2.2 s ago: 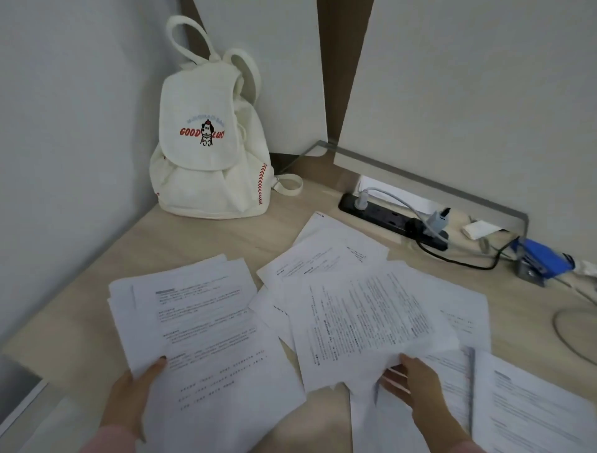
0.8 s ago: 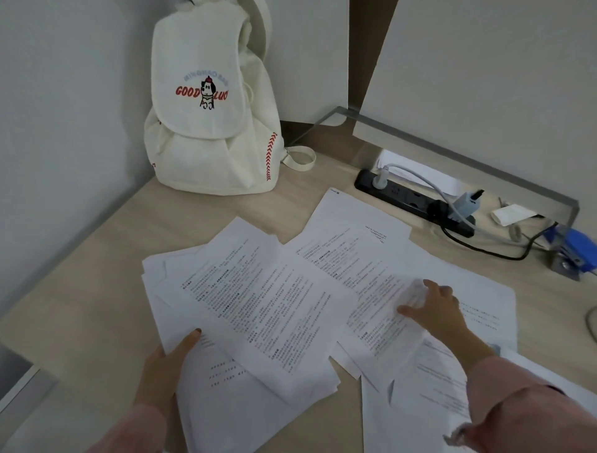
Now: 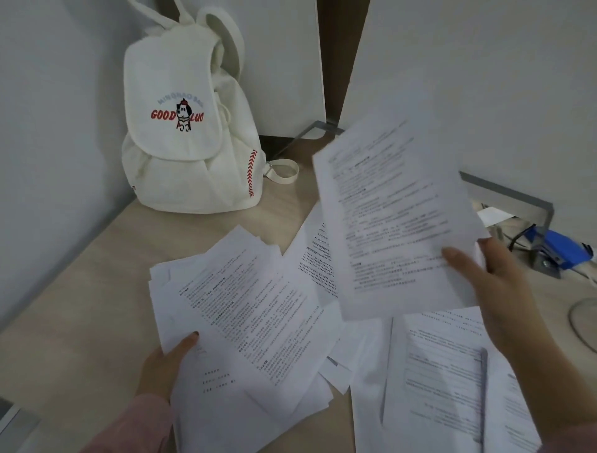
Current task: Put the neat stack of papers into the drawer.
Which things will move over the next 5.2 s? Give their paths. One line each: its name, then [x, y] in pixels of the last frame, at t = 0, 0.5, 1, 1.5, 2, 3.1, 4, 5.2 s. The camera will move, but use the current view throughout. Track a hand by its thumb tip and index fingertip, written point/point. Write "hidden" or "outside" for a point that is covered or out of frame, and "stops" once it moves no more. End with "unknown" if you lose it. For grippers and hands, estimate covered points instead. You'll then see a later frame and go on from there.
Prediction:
gathered stack of printed papers: [229, 374] [223, 371] [237, 346] [234, 349] [236, 341] [234, 344] [229, 337] [263, 343]
printed sheet with paragraphs: [396, 215] [262, 303] [235, 339] [231, 342] [235, 338] [190, 276] [222, 323] hidden
sheets with dense dark text: [315, 257] [315, 257] [315, 257] [326, 284] [397, 265] [266, 366] [279, 359] [269, 356]
left hand: [199, 333]/[190, 335] [156, 320]/[174, 325] [198, 340]/[190, 339] [196, 338]/[187, 336] [200, 338]/[184, 342] [197, 338]/[194, 338] [174, 319]/[201, 327] [223, 346]/[217, 332]
right hand: [446, 246]/[451, 229] [327, 304]/[328, 296] [328, 320]/[339, 298] [348, 319]/[350, 318] [417, 256]/[402, 234] [363, 336]/[361, 352] [304, 289]/[286, 269] [366, 329]/[387, 301]

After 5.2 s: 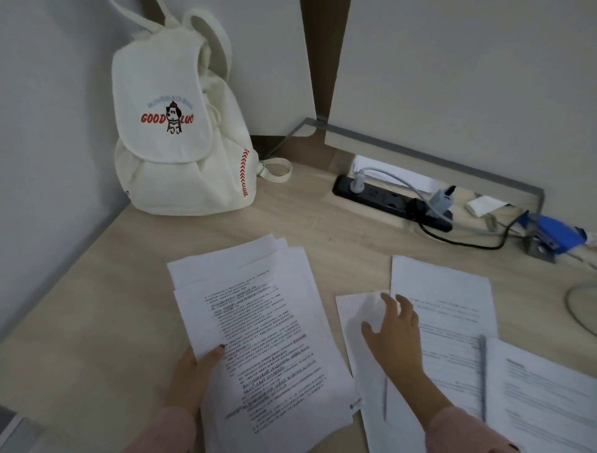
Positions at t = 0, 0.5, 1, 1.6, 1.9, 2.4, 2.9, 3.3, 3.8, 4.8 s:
gathered stack of printed papers: [263, 341] [265, 355] [263, 351] [264, 352] [214, 314] [260, 357] [265, 358] [268, 356] stops
sheets with dense dark text: [266, 350] [267, 360] [265, 356] [264, 357] [216, 314] [218, 315] [224, 312] [227, 309] [222, 332] [231, 335]
printed sheet with text boxes: [443, 336] [450, 354] [425, 382] [421, 378] [347, 365] [290, 373] [312, 343] [311, 335] [333, 258] [315, 271]
sheet with blank back: [368, 369] [368, 369] [346, 376] hidden hidden hidden hidden [455, 295] [326, 325] [332, 360]
left hand: [223, 346]/[217, 332] [226, 344]/[218, 331] [227, 343]/[215, 332] [227, 345]/[220, 335] [227, 349]/[221, 342] [223, 333]/[220, 336] [228, 341]/[226, 339] stops
right hand: [365, 321]/[385, 292] [410, 357]/[411, 317] outside/[367, 406] [392, 338]/[388, 362] [408, 312]/[374, 302] [338, 347]/[327, 354] [350, 360]/[335, 360] [463, 324]/[459, 295] [383, 365]/[356, 358] [306, 292]/[306, 307]

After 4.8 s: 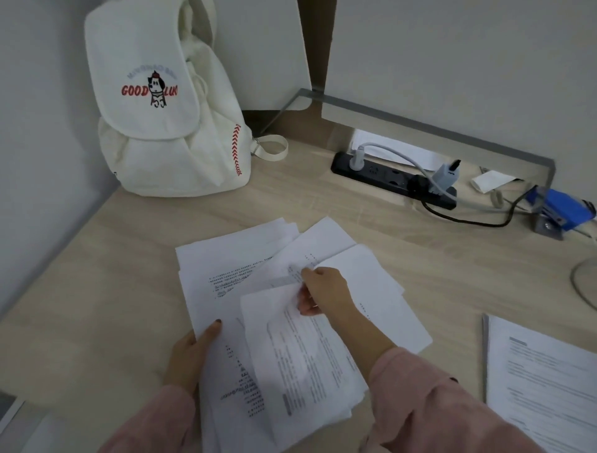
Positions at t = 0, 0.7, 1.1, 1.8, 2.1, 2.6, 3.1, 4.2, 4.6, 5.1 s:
gathered stack of printed papers: [271, 336] [267, 340] [275, 342] [289, 332] [316, 265] [377, 283] [387, 295] [558, 437] [461, 393] [401, 304]
sheets with dense dark text: [229, 318] [230, 350] [217, 325] hidden hidden hidden hidden hidden hidden hidden
printed sheet with text boxes: [312, 250] [262, 282] hidden hidden hidden hidden hidden hidden hidden hidden
sheet with blank back: [331, 341] [304, 339] [318, 355] [293, 342] hidden hidden hidden hidden hidden hidden
left hand: [223, 322]/[224, 321] [214, 319]/[221, 320] [214, 320]/[222, 319] [253, 335]/[248, 315] [262, 296]/[267, 268] [321, 294]/[310, 253] [339, 305]/[334, 287] [507, 401]/[521, 383] [409, 356]/[422, 344] [340, 297]/[340, 274]
right hand: [304, 272]/[304, 288] [288, 287]/[278, 241] [316, 284]/[316, 257] [338, 311]/[361, 292] [379, 301]/[368, 272] [427, 302]/[431, 275] [446, 316]/[447, 296] outside/[596, 434] [507, 382]/[506, 373] [465, 314]/[452, 296]

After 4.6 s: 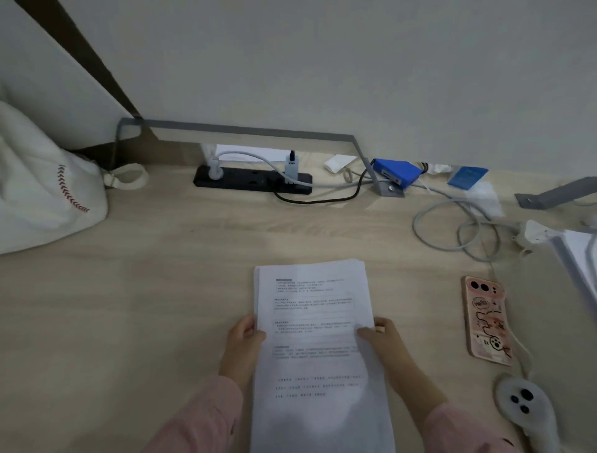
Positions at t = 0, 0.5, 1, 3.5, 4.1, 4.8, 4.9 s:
gathered stack of printed papers: [317, 353] [208, 293] [218, 265] [226, 322] [232, 318] [203, 280] [213, 275]
left hand: [263, 336]/[274, 321] [150, 303]/[155, 281] [136, 289]/[144, 264] [135, 348]/[130, 332] [96, 341]/[133, 336] [119, 297]/[102, 275] [121, 316]/[119, 293]
right hand: [358, 331]/[362, 324] [243, 286]/[236, 274] [267, 269]/[258, 254] [285, 320]/[283, 305] [292, 314]/[283, 304] [269, 299]/[257, 277] [277, 279]/[263, 266]

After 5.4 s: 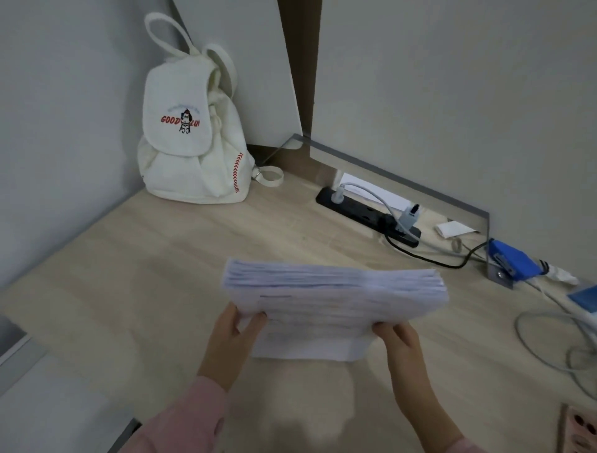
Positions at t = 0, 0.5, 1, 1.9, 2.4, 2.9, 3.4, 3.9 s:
gathered stack of printed papers: [322, 308] [129, 358] outside [52, 410] [44, 407] [45, 406] [45, 406] hidden
white desk drawer: [56, 402] [56, 402] [56, 402] [56, 402] [56, 402] [56, 402] outside [17, 366]
left hand: [271, 310]/[262, 312] [52, 338]/[56, 326] outside outside outside outside outside [51, 344]/[46, 339]
right hand: [375, 324]/[368, 324] [184, 347]/[171, 332] outside [78, 422]/[87, 409] [76, 423]/[69, 414] [37, 424]/[29, 419] [67, 344]/[91, 317] [103, 338]/[129, 318]

